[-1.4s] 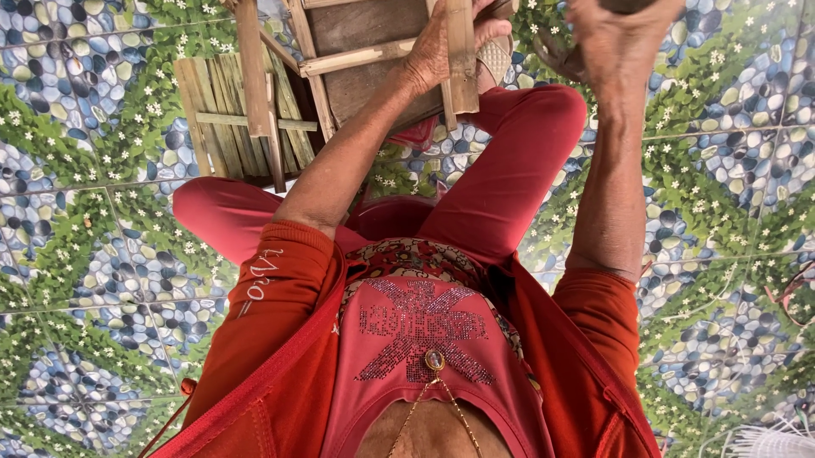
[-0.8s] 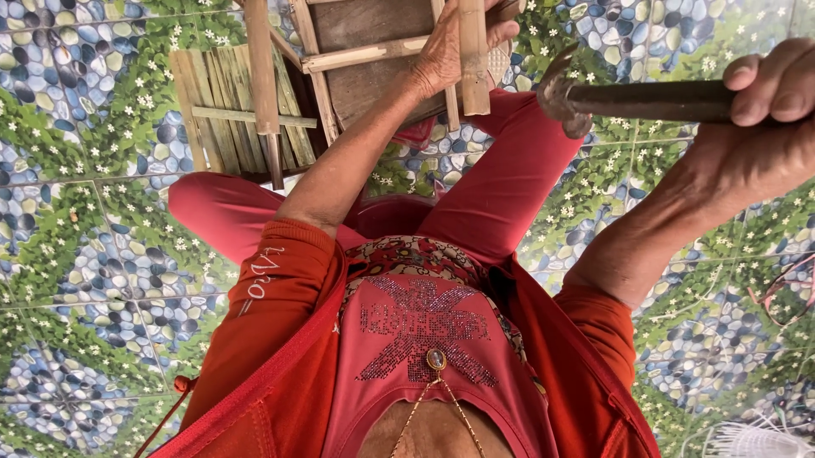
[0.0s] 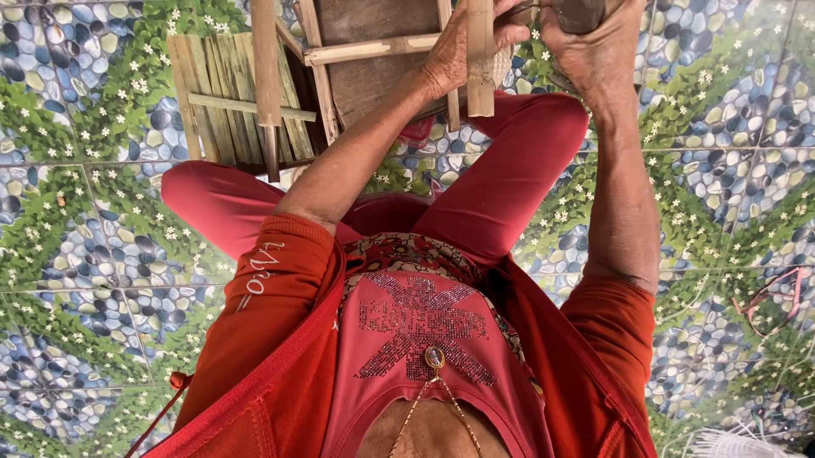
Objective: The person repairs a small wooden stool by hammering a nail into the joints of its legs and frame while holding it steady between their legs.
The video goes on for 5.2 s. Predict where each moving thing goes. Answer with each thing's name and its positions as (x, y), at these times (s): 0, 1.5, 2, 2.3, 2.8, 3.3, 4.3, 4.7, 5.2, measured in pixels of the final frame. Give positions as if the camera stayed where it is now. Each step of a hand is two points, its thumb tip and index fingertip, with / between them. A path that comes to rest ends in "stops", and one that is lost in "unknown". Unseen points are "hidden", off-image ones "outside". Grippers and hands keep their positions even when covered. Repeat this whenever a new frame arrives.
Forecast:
claw hammer with dark handle: (567, 15) (663, 40) (636, 30) (620, 24) (594, 14) (562, 33) (546, 61) stops
small wooden stool frame: (377, 38) (377, 39) (370, 42) (366, 45) (363, 48) (357, 46) (345, 46) stops
left hand: (531, 30)/outside (523, 34)/(505, 24) (497, 49)/(508, 44) (490, 41)/(496, 4) (490, 52)/(499, 24) (459, 51)/(479, 17) (430, 71)/(464, 34) (417, 70)/(452, 39) (416, 61)/(452, 28)
right hand: (546, 8)/outside outside unknown

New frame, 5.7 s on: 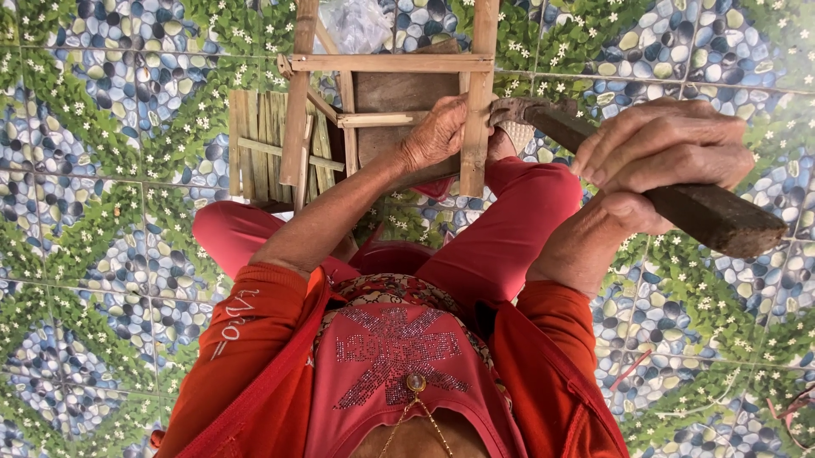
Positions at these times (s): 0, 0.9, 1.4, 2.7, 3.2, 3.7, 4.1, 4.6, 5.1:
claw hammer with dark handle: (579, 137) (623, 120) (638, 115) (628, 120) (627, 123) (648, 120) (655, 113) (646, 114) (640, 142)
small wooden stool frame: (397, 98) (399, 100) (401, 97) (399, 99) (398, 99) (402, 99) (402, 96) (406, 90) (412, 88)
left hand: (469, 120)/(497, 100) (498, 134)/(502, 129) (480, 107)/(508, 100) (498, 118)/(510, 123) (498, 117)/(510, 123) (497, 112)/(516, 118) (512, 113)/(519, 101) (503, 96)/(515, 106) (528, 99)/(525, 66)
right hand: (615, 203)/(612, 195) (754, 127)/(732, 129) (782, 108)/(757, 122) (756, 123)/(732, 128) (758, 128)/(726, 134) (795, 128)/(767, 137) (806, 118)/(779, 124) (772, 89)/(758, 95) (650, 74)/(662, 71)

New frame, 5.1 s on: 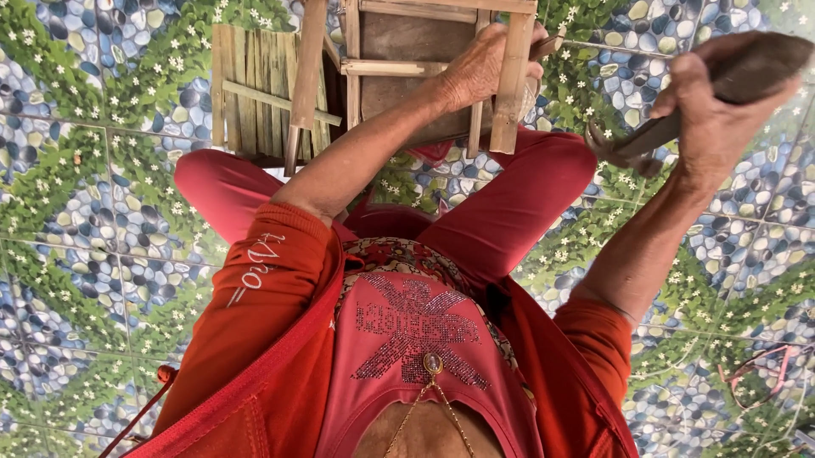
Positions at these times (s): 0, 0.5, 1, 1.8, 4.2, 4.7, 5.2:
claw hammer with dark handle: (662, 130) (667, 91) (594, 109) (569, 123) (610, 142) (619, 147) (648, 165)
small wooden stool frame: (414, 51) (421, 50) (421, 50) (432, 56) (442, 66) hidden hidden
left hand: (539, 73)/(539, 36) (541, 68)/(535, 59) (525, 49)/(537, 44) (532, 47)/(548, 33) unknown
right hand: (685, 56)/(696, 53) (624, 47)/(629, 48) (519, 114)/(555, 72) (497, 127)/(549, 52) (568, 93)/(582, 59) (583, 82)/(601, 56) (634, 91)/(647, 73)

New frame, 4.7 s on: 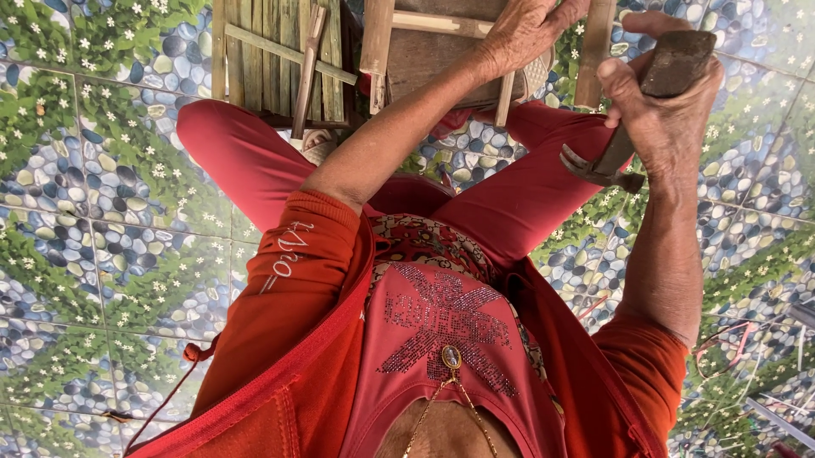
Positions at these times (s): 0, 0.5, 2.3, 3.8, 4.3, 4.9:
claw hammer with dark handle: (630, 130) (655, 150) (500, 214) (538, 63) (535, 72) (590, 80)
right hand: (601, 57)/(621, 30) (650, 70)/(664, 52) (504, 166)/(486, 150) (519, 22)/(542, 5) (531, 27)/(535, 14) (578, 21)/outside

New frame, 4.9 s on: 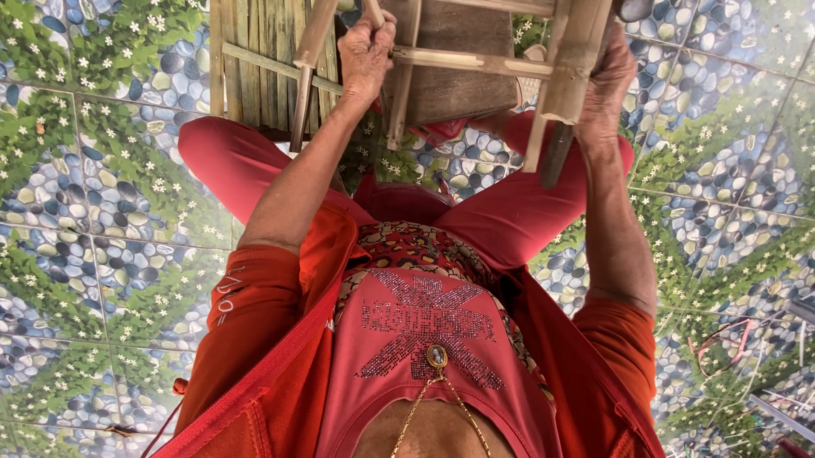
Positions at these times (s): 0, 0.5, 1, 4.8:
claw hammer with dark handle: (588, 95) (627, 94) (620, 87) (644, 98)
small wooden stool frame: (469, 53) (489, 70) (478, 72) (513, 70)
left hand: (389, 24)/(395, 25) (432, 58)/(437, 54) (454, 96)/(456, 90) unknown
right hand: (574, 38)/(591, 16) (600, 74)/(627, 75) (595, 70)/(608, 50) (610, 83)/(637, 70)

